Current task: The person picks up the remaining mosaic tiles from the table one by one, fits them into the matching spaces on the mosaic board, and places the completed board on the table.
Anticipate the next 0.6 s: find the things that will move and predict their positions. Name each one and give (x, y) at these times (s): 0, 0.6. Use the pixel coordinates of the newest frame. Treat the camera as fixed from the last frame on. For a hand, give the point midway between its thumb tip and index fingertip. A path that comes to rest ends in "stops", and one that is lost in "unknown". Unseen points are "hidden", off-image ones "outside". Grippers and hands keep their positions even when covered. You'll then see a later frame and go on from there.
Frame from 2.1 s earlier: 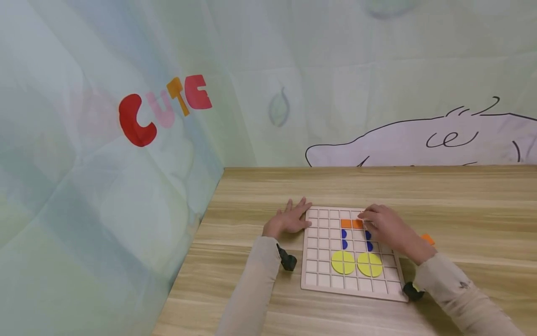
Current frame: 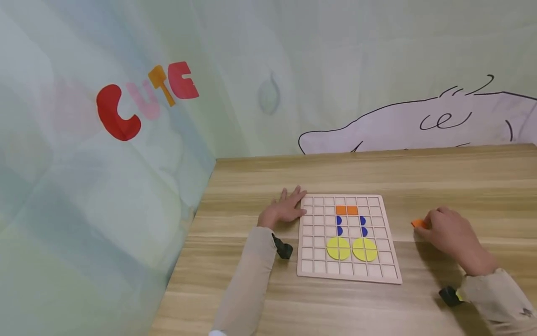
orange square mosaic tile: (418, 224) (401, 215)
right hand: (410, 230) (390, 219)

